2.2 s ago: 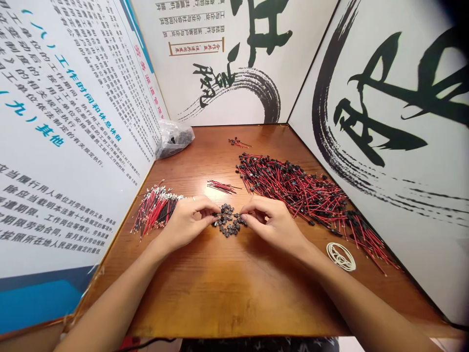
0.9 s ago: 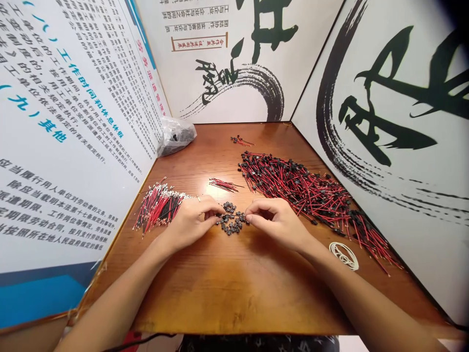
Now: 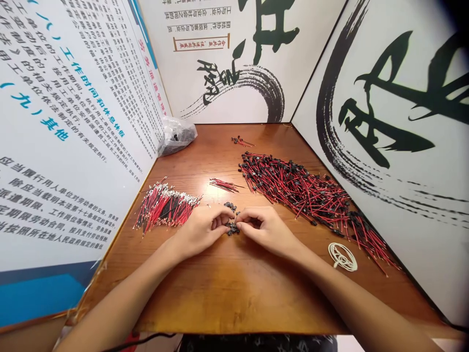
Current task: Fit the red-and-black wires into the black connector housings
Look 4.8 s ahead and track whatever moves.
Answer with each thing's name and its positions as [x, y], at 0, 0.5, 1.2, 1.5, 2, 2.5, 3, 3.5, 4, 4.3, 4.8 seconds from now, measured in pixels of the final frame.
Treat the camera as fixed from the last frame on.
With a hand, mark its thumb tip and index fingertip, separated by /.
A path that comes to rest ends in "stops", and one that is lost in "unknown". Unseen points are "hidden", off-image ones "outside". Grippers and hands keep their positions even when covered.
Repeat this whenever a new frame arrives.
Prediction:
black connector housing: [230, 224] [232, 222] [219, 206] [196, 186] [200, 188] [202, 196] [208, 201] [211, 202] [209, 199] [211, 203] [216, 205]
thin black wire: [245, 222] [245, 221] [234, 206] [209, 180] [211, 187] [212, 201] [216, 206] [220, 206] [219, 200] [221, 204] [229, 216]
thin red wire: hidden hidden hidden hidden hidden hidden hidden hidden [226, 191] [226, 200] [231, 216]
left hand: [228, 225]/[234, 220] [233, 223]/[231, 225] [221, 209]/[217, 205] [201, 191]/[193, 186] [204, 192]/[199, 186] [204, 198]/[204, 195] [210, 204]/[209, 200] [214, 206]/[212, 202] [212, 203]/[210, 200] [214, 204]/[212, 202] [219, 207]/[216, 206]
right hand: [241, 223]/[236, 229] [239, 222]/[236, 229] [249, 200]/[243, 215] [238, 194]/[234, 192] [231, 186]/[230, 189] [224, 188]/[226, 192] [233, 185]/[230, 188] [233, 184]/[229, 186] [232, 194]/[226, 197] [227, 199]/[225, 203] [223, 206]/[223, 200]

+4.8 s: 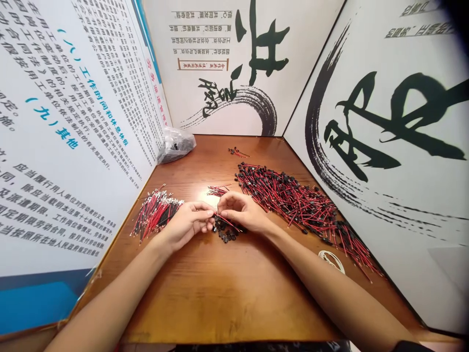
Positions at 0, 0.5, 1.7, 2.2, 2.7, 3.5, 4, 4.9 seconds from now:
black connector housing: [215, 212] [217, 216] [224, 224] [225, 225] [225, 226] [225, 224] [226, 227] [234, 211]
thin black wire: [227, 223] [231, 225] [245, 237] [246, 238] [243, 238] [240, 236] [243, 240] [247, 218]
thin red wire: [229, 223] [234, 215] [250, 229] [250, 233] [245, 237] [240, 235] [244, 239] [248, 207]
left hand: [218, 214]/[215, 214] [219, 216]/[219, 215] [227, 226]/[226, 222] [227, 226]/[227, 222] [227, 227]/[228, 225] [227, 225]/[227, 221] [228, 229]/[227, 225] [224, 216]/[219, 223]
right hand: [222, 214]/[221, 207] [222, 215]/[222, 217] [238, 229]/[234, 226] [237, 230]/[233, 228] [234, 230]/[227, 231] [233, 231]/[224, 225] [229, 232]/[228, 233] [241, 205]/[239, 215]

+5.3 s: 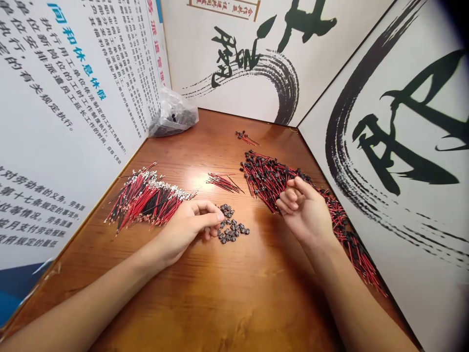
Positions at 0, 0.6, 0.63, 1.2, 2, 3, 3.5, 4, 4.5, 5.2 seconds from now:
black connector housing: hidden hidden hidden hidden hidden hidden hidden [214, 224] [225, 226] [236, 238]
thin black wire: [236, 184] [233, 183] [233, 183] [237, 199] [257, 229] [261, 233] [260, 235] [270, 229] [264, 234] [260, 246]
left hand: [227, 218]/[221, 224] [226, 221]/[221, 225] [225, 219]/[220, 224] [219, 209]/[215, 208] [224, 215]/[221, 211] [239, 226]/[231, 231] [227, 217]/[223, 224] [208, 224]/[210, 226] [222, 227]/[229, 226] [235, 238]/[240, 238]
right hand: [291, 176]/[287, 185] [239, 191]/[237, 191] [239, 190]/[237, 190] [244, 205]/[244, 210] [248, 232]/[249, 238] [246, 235]/[247, 236] [247, 234]/[247, 241] [252, 231]/[253, 241] [249, 234]/[249, 241] [247, 243]/[242, 247]

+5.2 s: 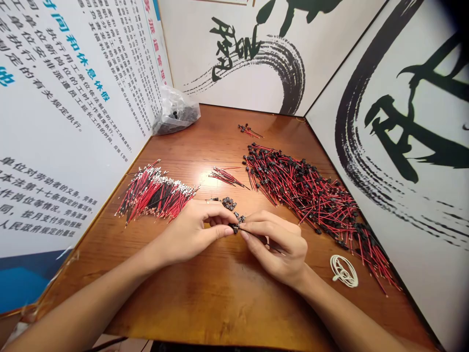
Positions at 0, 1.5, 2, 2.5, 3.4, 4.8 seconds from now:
black connector housing: [234, 228] [234, 234] [229, 221] [224, 216] [225, 213] [236, 228]
thin black wire: [254, 233] [252, 260] [246, 236] [233, 235] [237, 239] [251, 256]
thin red wire: hidden hidden hidden [226, 174] [253, 223] [271, 231]
left hand: [233, 228]/[238, 228] [237, 240]/[238, 238] [228, 225]/[228, 221] [227, 222]/[226, 216] [227, 217]/[231, 213] [240, 235]/[241, 226]
right hand: [245, 233]/[239, 235] [239, 241]/[228, 242] [247, 195]/[241, 198] [234, 176]/[233, 180] [251, 227]/[257, 230] [252, 227]/[250, 230]

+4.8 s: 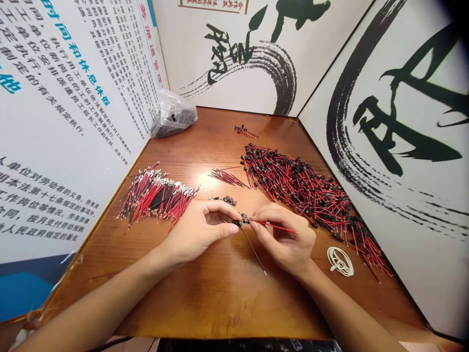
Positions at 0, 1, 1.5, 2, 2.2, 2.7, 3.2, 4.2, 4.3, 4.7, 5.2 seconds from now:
black connector housing: [238, 224] [239, 230] [240, 231] [243, 233] [244, 233] [240, 226] [243, 218] hidden hidden hidden hidden
thin black wire: [254, 250] [261, 256] [260, 258] [264, 258] [264, 256] [258, 246] hidden hidden hidden hidden hidden
thin red wire: [272, 225] [272, 236] [271, 249] [270, 251] [270, 251] [259, 244] [253, 223] hidden hidden hidden hidden
thin black wire: hidden hidden hidden hidden hidden hidden hidden [248, 179] [246, 180] [244, 187] [242, 187]
left hand: [242, 231]/[243, 222] [243, 237]/[246, 230] [243, 236]/[245, 229] [247, 241]/[247, 232] [248, 240]/[247, 231] [245, 232]/[242, 222] [234, 218]/[230, 210] [228, 212]/[230, 213] [223, 209]/[226, 210] [208, 207]/[217, 209] [214, 203]/[219, 199]
right hand: [254, 222]/[252, 225] [251, 235]/[249, 234] [249, 239]/[243, 240] [250, 239]/[241, 240] [249, 239]/[243, 242] [245, 236]/[242, 234] [249, 220]/[243, 223] [254, 191]/[250, 191] [252, 185]/[247, 185] [251, 185]/[249, 185] [254, 197]/[252, 201]

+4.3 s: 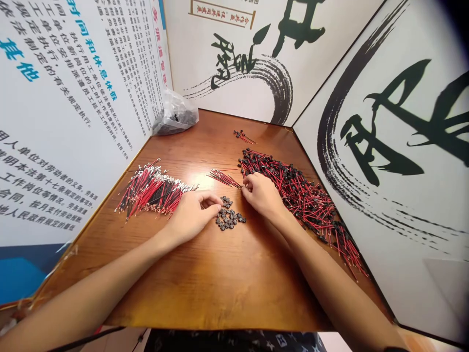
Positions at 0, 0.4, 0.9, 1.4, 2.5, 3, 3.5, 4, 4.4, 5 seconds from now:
thin black wire: [243, 182] [241, 188] [239, 188] [239, 215] [240, 209] [243, 207] [239, 207] [243, 205] stops
left hand: [221, 207]/[224, 208] [206, 205]/[215, 207] [212, 201]/[217, 198] [220, 199]/[218, 206] [208, 202]/[213, 203] [210, 204]/[211, 208] [212, 205]/[215, 205] [220, 203]/[222, 202] [224, 201]/[227, 200] [228, 206]/[223, 201]
right hand: [248, 187]/[244, 187] [248, 187]/[246, 187] [250, 198]/[248, 202] [243, 225]/[243, 228] [232, 209]/[233, 212] [234, 208]/[231, 211] [231, 210]/[228, 212] [235, 207]/[232, 209] stops

